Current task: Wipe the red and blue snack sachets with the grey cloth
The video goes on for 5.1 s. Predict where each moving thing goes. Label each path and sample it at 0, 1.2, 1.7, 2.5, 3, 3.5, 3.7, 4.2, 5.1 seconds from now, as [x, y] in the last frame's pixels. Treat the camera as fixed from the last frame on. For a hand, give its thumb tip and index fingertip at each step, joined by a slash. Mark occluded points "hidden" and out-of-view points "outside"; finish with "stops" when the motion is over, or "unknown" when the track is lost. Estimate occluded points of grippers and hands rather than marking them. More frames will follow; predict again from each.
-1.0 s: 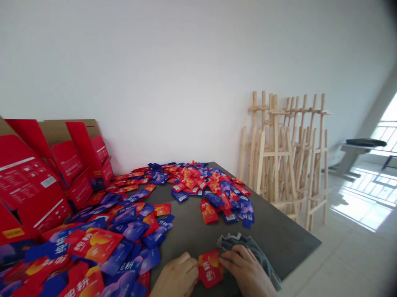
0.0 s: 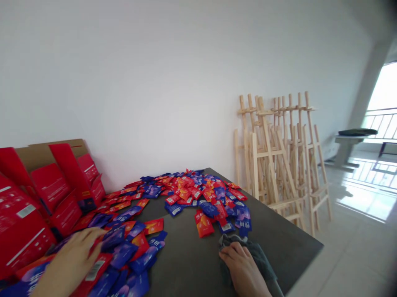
grey cloth: [254, 259] [254, 257] [256, 261] [255, 259] [246, 261] [252, 260] [249, 255] [241, 270] [237, 265]
red snack sachet: [92, 273] [76, 275] stops
blue snack sachet: [174, 210] [194, 255] [207, 265] [209, 273] [199, 278] [207, 273] [205, 262] [195, 264] [192, 279]
left hand: [106, 242]/[109, 238] [177, 251]/[193, 234] [191, 279]/[197, 278] [188, 290]/[201, 290] [192, 294]/[195, 263] [194, 292]/[195, 272] [190, 275]/[193, 270] [192, 286]/[196, 296] [183, 282]/[188, 295]
right hand: [231, 263]/[218, 258] [233, 261]/[217, 255] [235, 260]/[217, 245] [231, 259]/[216, 252] [219, 261]/[205, 261] [234, 267]/[215, 252] [237, 260]/[219, 243] [204, 278]/[190, 275] [196, 268]/[190, 271]

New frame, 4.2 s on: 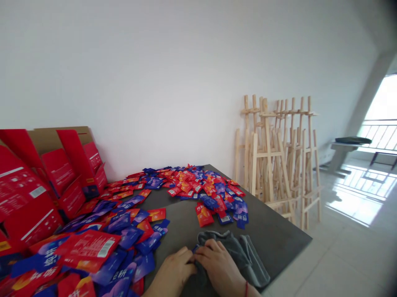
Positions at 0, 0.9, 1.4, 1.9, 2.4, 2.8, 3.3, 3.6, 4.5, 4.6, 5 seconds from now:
grey cloth: [238, 256] [234, 252] [241, 244] [232, 255] [241, 244] [240, 241] [240, 244] [241, 247] [243, 247] [239, 252] [247, 247]
blue snack sachet: [196, 249] [187, 260] [192, 256] [187, 260] [197, 254] [182, 252] [135, 240] [142, 239] [169, 237] stops
red snack sachet: [204, 215] [204, 215] [204, 215] [204, 215] [204, 215] [204, 215] [204, 215] [204, 215] [204, 248] [201, 245] [208, 256]
left hand: [193, 268]/[197, 277] [184, 264]/[188, 276] [181, 267]/[189, 272] [177, 272]/[186, 270] [182, 268]/[187, 270] [160, 250]/[157, 255] [109, 233]/[104, 241] [156, 223]/[162, 219] [191, 246]/[203, 228] [191, 245]/[202, 227] [193, 257]/[197, 258]
right hand: [204, 262]/[192, 258] [197, 252]/[190, 255] [223, 251]/[205, 239] [193, 274]/[190, 273] [216, 250]/[205, 246] [220, 249]/[206, 242] [219, 250]/[205, 242] [219, 249]/[205, 243] [223, 254]/[207, 247] [213, 261]/[201, 260] [229, 255]/[215, 250]

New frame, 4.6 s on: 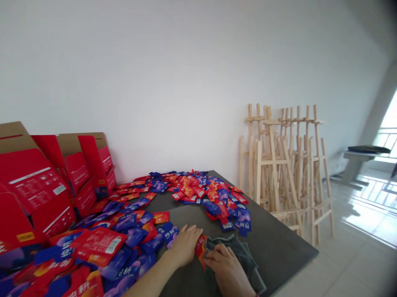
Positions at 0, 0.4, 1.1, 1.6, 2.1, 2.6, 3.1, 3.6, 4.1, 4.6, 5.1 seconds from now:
grey cloth: [239, 257] [247, 254] [241, 260] [248, 257] [240, 266] [245, 267] [235, 265] [246, 256] [247, 258] [246, 257] [249, 255]
blue snack sachet: [171, 236] [171, 236] [171, 236] [171, 236] [171, 236] [171, 236] [171, 236] [171, 236] [168, 228] [161, 225] [161, 229]
red snack sachet: [202, 249] [208, 260] [201, 271] [208, 273] [194, 278] [197, 273] [190, 265] [185, 247] [187, 241] [153, 243] [160, 245]
left hand: [192, 248]/[203, 232] [193, 260]/[197, 262] [181, 280]/[193, 267] [186, 282]/[200, 271] [188, 292]/[192, 276] [187, 280]/[193, 265] [185, 276]/[192, 262] [167, 249]/[179, 242] [189, 243]/[192, 231] [188, 232]/[185, 227] [212, 217]/[215, 215]
right hand: [213, 266]/[201, 263] [229, 261]/[215, 255] [214, 277]/[203, 268] [234, 267]/[215, 247] [217, 279]/[202, 269] [224, 281]/[205, 257] [203, 281]/[197, 274] [227, 259]/[217, 254] stops

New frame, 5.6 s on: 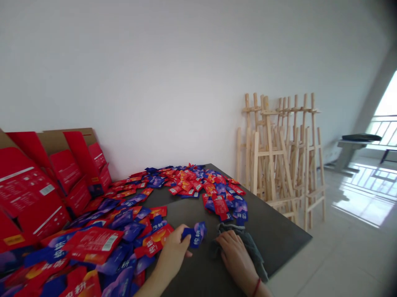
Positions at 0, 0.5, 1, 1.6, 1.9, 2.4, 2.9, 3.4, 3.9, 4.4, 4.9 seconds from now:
grey cloth: [246, 247] [232, 256] [237, 252] [228, 259] [236, 254] [228, 264] [244, 255] [229, 257] [241, 252] [243, 252] [244, 249]
blue snack sachet: [195, 235] [190, 263] [195, 262] [185, 261] [193, 264] [186, 264] [200, 259] [186, 260] [196, 256] [195, 257] [174, 257]
left hand: [190, 236]/[193, 237] [189, 264]/[188, 267] [185, 270]/[189, 266] [187, 266]/[192, 255] [187, 266]/[191, 256] [184, 268]/[192, 256] [184, 265]/[190, 255] [183, 264]/[189, 255] [181, 265]/[189, 254] [180, 262]/[187, 252] [159, 269]/[168, 256]
right hand: [225, 249]/[213, 244] [204, 257]/[190, 248] [219, 263]/[202, 252] [192, 271]/[182, 262] [214, 255]/[199, 250] [191, 292]/[185, 284] [224, 263]/[209, 253] [192, 269]/[185, 259] [215, 256]/[202, 247] [219, 253]/[208, 245] [224, 251]/[210, 242]

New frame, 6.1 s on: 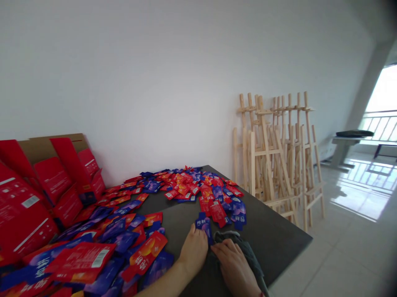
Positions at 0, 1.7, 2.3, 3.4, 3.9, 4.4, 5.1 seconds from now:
grey cloth: [244, 254] [243, 258] [229, 260] [243, 256] [232, 260] [242, 249] [237, 259]
blue snack sachet: [203, 227] [199, 266] [184, 267] [200, 259] [186, 261] [199, 259] [196, 275]
left hand: [204, 241]/[207, 236] [194, 270]/[196, 272] [193, 268]/[196, 273] [188, 264]/[195, 264] [182, 277]/[194, 261] [184, 275]/[187, 244] [184, 278]/[191, 246]
right hand: [223, 260]/[208, 249] [217, 266]/[205, 257] [188, 270]/[181, 261] [227, 268]/[214, 256] [210, 262]/[192, 251] [225, 250]/[211, 241] [214, 264]/[202, 259]

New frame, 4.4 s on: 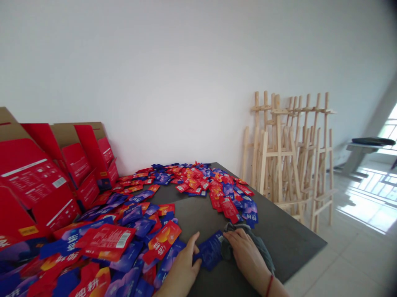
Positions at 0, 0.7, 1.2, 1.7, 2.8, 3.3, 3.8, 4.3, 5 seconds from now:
grey cloth: [254, 246] [250, 255] [244, 261] [254, 251] [258, 246] [257, 247] [259, 253] [255, 249] [240, 256]
blue snack sachet: [211, 251] [208, 265] [207, 240] [207, 243] [165, 242] stops
red snack sachet: [230, 209] [230, 209] [230, 209] [230, 209] [231, 209] [219, 210] [213, 259] [214, 260] [199, 257]
left hand: [197, 263]/[198, 235] [197, 266]/[203, 238] [195, 260]/[200, 239] [189, 260]/[197, 236] [221, 220]/[228, 215] [218, 227]/[225, 224] [205, 273]/[209, 265] [200, 268]/[205, 261] [196, 264]/[202, 248]
right hand: [236, 244]/[222, 234] [227, 256]/[214, 250] [207, 268]/[199, 260] [230, 250]/[219, 244] [236, 248]/[224, 240] [236, 250]/[224, 241] [235, 250]/[220, 240] [232, 249]/[220, 243] [207, 260]/[198, 253]

